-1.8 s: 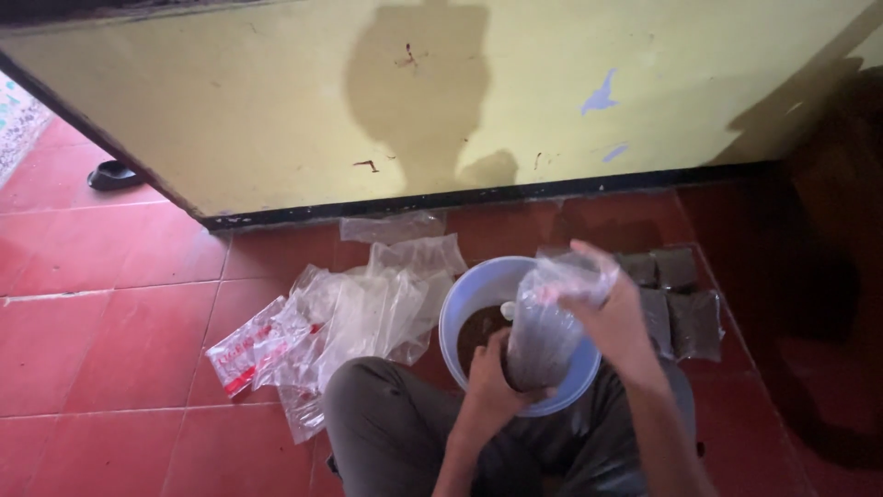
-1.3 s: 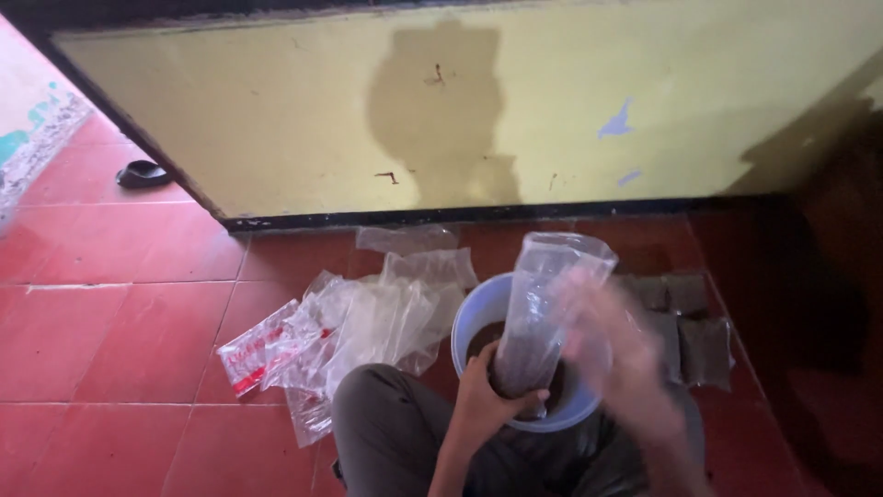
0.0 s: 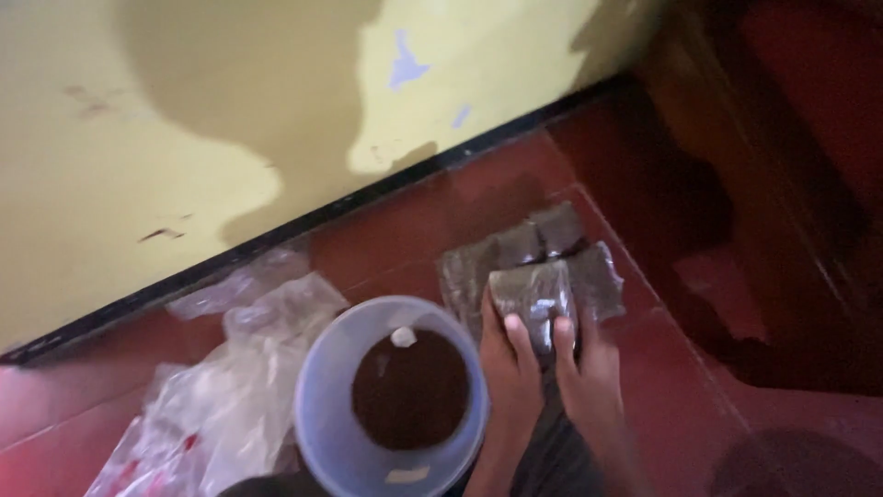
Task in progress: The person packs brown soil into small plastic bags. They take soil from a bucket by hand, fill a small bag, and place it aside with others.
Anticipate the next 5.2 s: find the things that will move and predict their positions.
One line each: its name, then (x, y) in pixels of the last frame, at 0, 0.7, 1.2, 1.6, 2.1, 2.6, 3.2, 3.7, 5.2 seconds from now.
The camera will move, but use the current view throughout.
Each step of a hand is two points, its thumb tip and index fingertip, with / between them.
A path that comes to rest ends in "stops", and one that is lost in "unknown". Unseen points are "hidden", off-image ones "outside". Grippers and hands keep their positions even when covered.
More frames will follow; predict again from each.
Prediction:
soil-filled clear plastic bag: (531, 306) (548, 233) (541, 242) hidden hidden hidden hidden (564, 243) (564, 243)
small clear plastic bag with rolled rim: hidden hidden hidden hidden (245, 367) (241, 347) (241, 340) (238, 413) (449, 390)
left hand: (508, 317)/(493, 279) (539, 243)/(527, 220) (530, 259)/(518, 238) (428, 295)/(408, 273) (218, 354)/(222, 352) (218, 374)/(231, 383) (221, 367)/(229, 358) (202, 430)/(216, 410) (412, 397)/(423, 357)
right hand: (566, 322)/(572, 290) (561, 246)/(572, 237) (545, 271)/(550, 249) unknown

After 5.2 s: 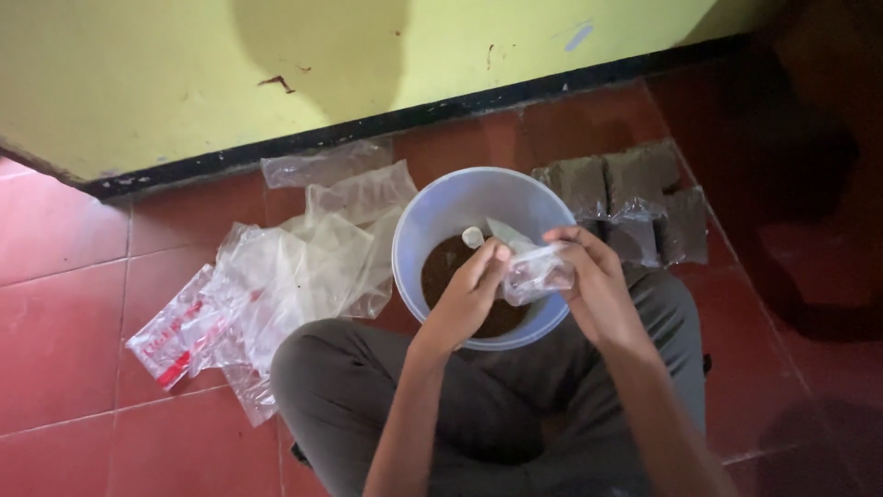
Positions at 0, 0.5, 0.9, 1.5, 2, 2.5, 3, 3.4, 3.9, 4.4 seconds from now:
small clear plastic bag with rolled rim: (533, 269) (540, 267) (491, 240) (481, 240) (493, 248) (480, 261) (464, 279) (470, 290) (479, 265) (475, 275)
left hand: (509, 253)/(509, 237) (540, 283)/(523, 254) (472, 219)/(472, 217) (474, 243)/(464, 216) (491, 252)/(478, 223) (464, 268)/(459, 233) (436, 277)/(457, 243) (443, 275)/(465, 253) (469, 280)/(468, 257) (449, 271)/(459, 256)
right hand: (560, 254)/(548, 243) (527, 281)/(524, 239) (501, 214)/(492, 215) (493, 264)/(489, 231) (516, 253)/(498, 219) (497, 284)/(475, 266) (466, 382)/(451, 310) (482, 379)/(473, 359) (502, 287)/(488, 282) (489, 230)/(487, 237)

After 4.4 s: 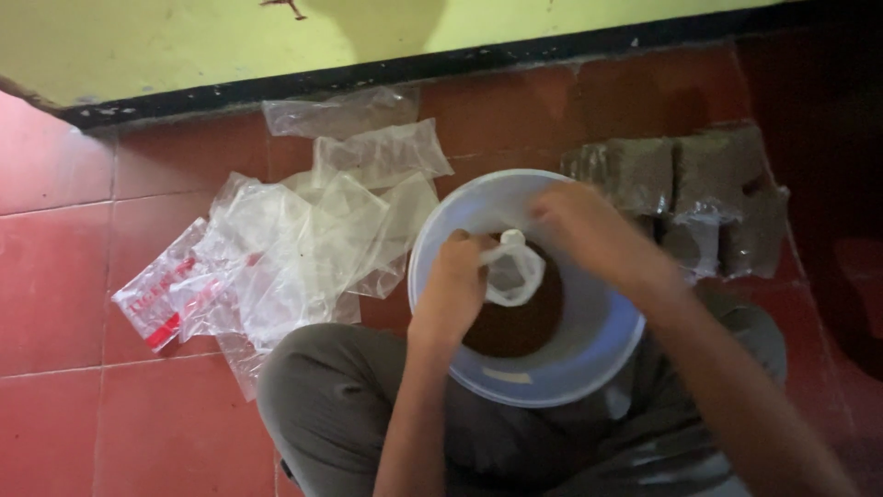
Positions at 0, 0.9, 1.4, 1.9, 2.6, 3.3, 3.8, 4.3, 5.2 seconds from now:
small clear plastic bag with rolled rim: (510, 273) (509, 244) (516, 259) (513, 274) (512, 282) (501, 244) (520, 258) (523, 273) (521, 263)
small white scoop: (512, 240) (499, 307) (494, 332) (545, 253) (521, 264) (516, 317) (513, 344) (563, 266) (601, 238)
left hand: (480, 265)/(494, 247) (481, 251)/(481, 234) (486, 247)/(496, 229) (487, 253)/(498, 240) (491, 252)/(496, 243) (463, 237)/(468, 230) (485, 244)/(492, 244) (497, 251)/(501, 246) (490, 245)/(493, 242)
right hand: (534, 219)/(528, 226) (486, 295)/(494, 296) (491, 341)/(489, 336) (556, 264)/(558, 240) (536, 270)/(541, 277) (509, 256)/(514, 261) (516, 356)/(513, 339) (575, 276)/(575, 258) (609, 258)/(614, 255)

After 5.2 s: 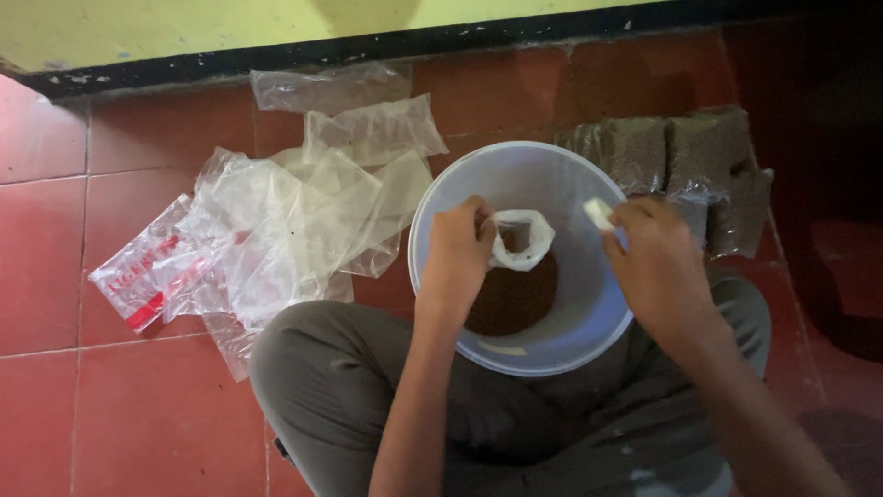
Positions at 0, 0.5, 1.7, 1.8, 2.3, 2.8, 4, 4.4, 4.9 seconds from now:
small clear plastic bag with rolled rim: (519, 240) (520, 229) (536, 263) (541, 272) (534, 318) (547, 314) (516, 267) (524, 256) (504, 261)
small white scoop: (599, 214) hidden (539, 238) (549, 242) (489, 226) hidden (531, 246) (558, 235) (513, 239)
left hand: (489, 222)/(491, 219) (478, 211)/(481, 223) (513, 236)/(515, 235) (516, 242)/(519, 239) (534, 292)/(541, 285) (545, 275)/(553, 273) (497, 233)/(497, 229) (497, 228)/(498, 225) (488, 228)/(481, 222)
right hand: (605, 236)/(610, 233) (508, 253)/(514, 266) (578, 256)/(563, 248) (582, 255)/(568, 253) (496, 233)/(505, 228) (494, 247)/(493, 240) (539, 263)/(544, 258) (566, 245)/(575, 232) (511, 258)/(530, 250)

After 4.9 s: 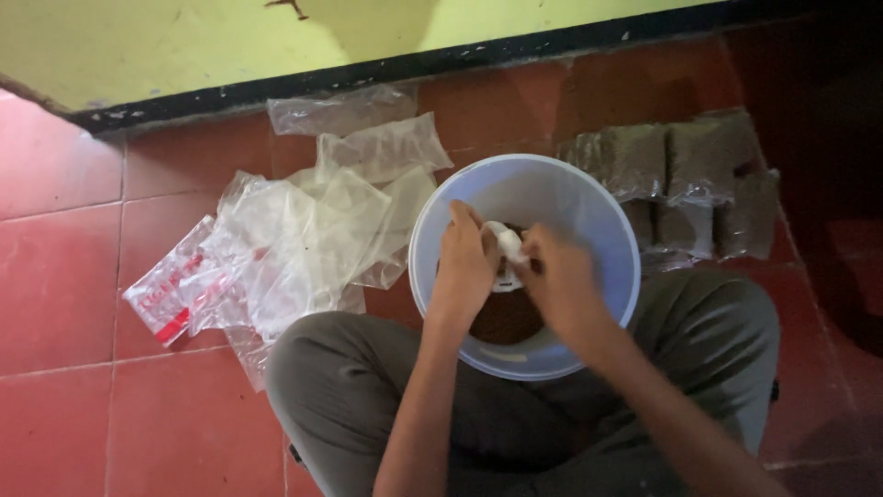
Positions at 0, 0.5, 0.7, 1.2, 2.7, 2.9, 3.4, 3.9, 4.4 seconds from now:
small clear plastic bag with rolled rim: (502, 265) (501, 258) (504, 247) (508, 202) (501, 223) (505, 218) (513, 238) (523, 249) (513, 252)
small white scoop: (510, 244) (518, 226) (520, 217) hidden (507, 303) hidden hidden hidden (512, 290)
left hand: (484, 234)/(478, 228) (480, 266)/(475, 219) (485, 239)/(485, 221) (479, 204)/(496, 181) (482, 222)/(490, 209) (487, 217)/(494, 200) (498, 235)/(507, 219) (505, 241)/(515, 222) (491, 245)/(504, 228)
right hand: (509, 262)/(527, 254) (530, 232)/(538, 229) (534, 229)/(542, 224) (481, 297)/(478, 295) (523, 305)/(527, 302) (513, 315)/(517, 316) (512, 308)/(513, 314) (515, 327)/(515, 324) (526, 304)/(507, 295)

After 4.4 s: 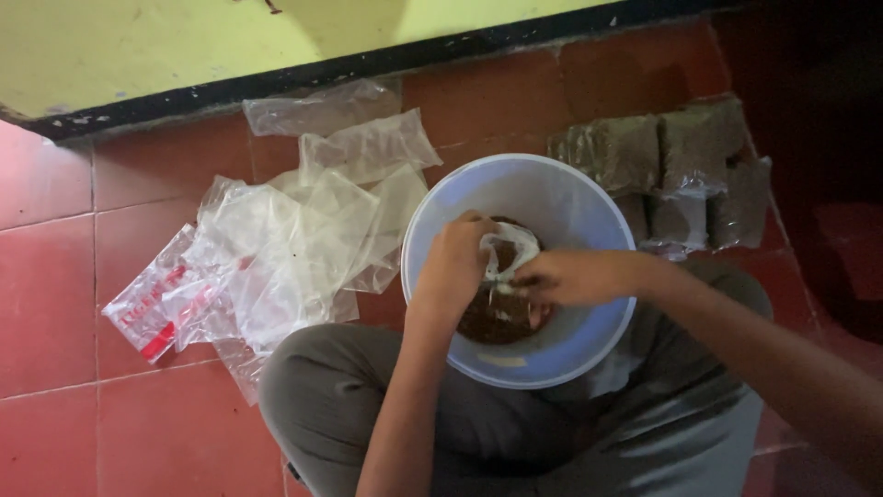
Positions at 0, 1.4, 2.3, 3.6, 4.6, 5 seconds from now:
small clear plastic bag with rolled rim: (508, 254) (495, 238) (508, 252) (503, 229) (514, 261) (509, 253)
small white scoop: (508, 291) hidden (533, 257) hidden (526, 234) (529, 225)
left hand: (485, 247)/(498, 229) (473, 235)/(479, 226) (497, 238)/(502, 223) (488, 226)/(491, 210) (497, 247)/(509, 230) (491, 239)/(502, 223)
right hand: (522, 306)/(503, 296) (531, 253)/(527, 258) (545, 271)/(539, 258) (486, 291)/(477, 288) (535, 247)/(538, 232) (543, 255)/(538, 252)

